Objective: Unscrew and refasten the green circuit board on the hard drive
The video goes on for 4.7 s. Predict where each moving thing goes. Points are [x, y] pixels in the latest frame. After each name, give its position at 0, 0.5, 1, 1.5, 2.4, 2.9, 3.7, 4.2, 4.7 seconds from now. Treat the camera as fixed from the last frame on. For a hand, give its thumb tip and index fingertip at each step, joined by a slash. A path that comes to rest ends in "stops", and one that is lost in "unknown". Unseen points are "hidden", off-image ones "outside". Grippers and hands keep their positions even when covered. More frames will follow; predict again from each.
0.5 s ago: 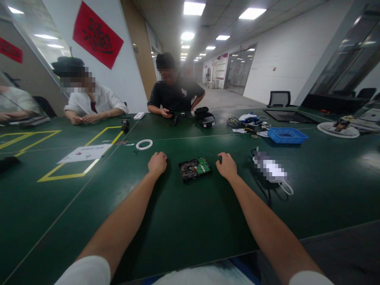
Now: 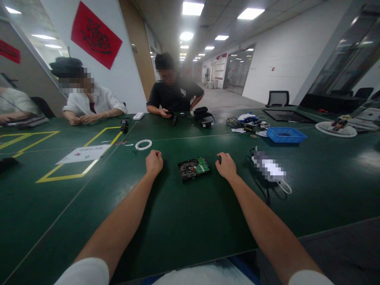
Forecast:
dark green-handled screwdriver: [219, 159] [212, 157] [202, 165] [203, 167] [212, 162] [209, 165] stops
left hand: [159, 153]/[160, 153] [177, 152]/[177, 151] [197, 159]/[196, 157] [197, 160]/[197, 156] [198, 178]/[199, 164] [198, 173]/[197, 162] stops
right hand: [218, 160]/[217, 155] [209, 160]/[205, 154] [198, 163]/[195, 159] [199, 164]/[197, 162] [209, 160]/[209, 160] [206, 164]/[206, 164] stops

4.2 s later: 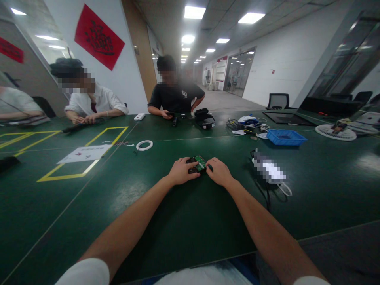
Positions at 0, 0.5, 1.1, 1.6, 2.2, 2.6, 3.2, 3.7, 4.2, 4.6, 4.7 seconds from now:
hard drive with green circuit board: [196, 165] [196, 165] [196, 165] [196, 165] [199, 175] stops
dark green-handled screwdriver: [210, 167] [210, 167] [211, 167] [215, 157] [218, 154] [216, 153] stops
left hand: [199, 175]/[198, 163] [199, 175]/[198, 163] [199, 175]/[198, 163] [202, 174]/[198, 162] [192, 164]/[190, 161] [194, 164]/[194, 157] [194, 166]/[194, 161] [194, 165]/[194, 161] [194, 165]/[194, 162] [186, 155]/[187, 162] [186, 154]/[187, 162]
right hand: [208, 167]/[207, 166] [207, 168]/[207, 168] [209, 166]/[208, 165] [213, 157]/[212, 150] [216, 155]/[218, 146] [214, 156]/[218, 146] stops

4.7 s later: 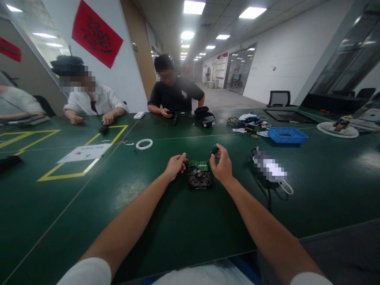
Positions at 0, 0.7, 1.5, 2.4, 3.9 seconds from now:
left hand: [186, 153]/[187, 160] [193, 163]/[193, 158] stops

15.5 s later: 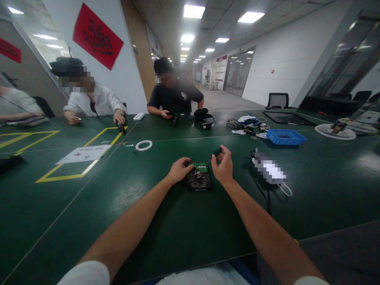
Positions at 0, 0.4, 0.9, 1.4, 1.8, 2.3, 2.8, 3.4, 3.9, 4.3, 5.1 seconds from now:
dark green-handled screwdriver: [217, 152] [222, 151] stops
left hand: [193, 165]/[192, 160] [192, 162]/[190, 160] [185, 158]/[186, 160] [165, 159]/[163, 159] [165, 158]/[166, 160] [200, 168]/[200, 169] [204, 169]/[203, 170] stops
right hand: [213, 155]/[222, 145] [219, 154]/[225, 143] stops

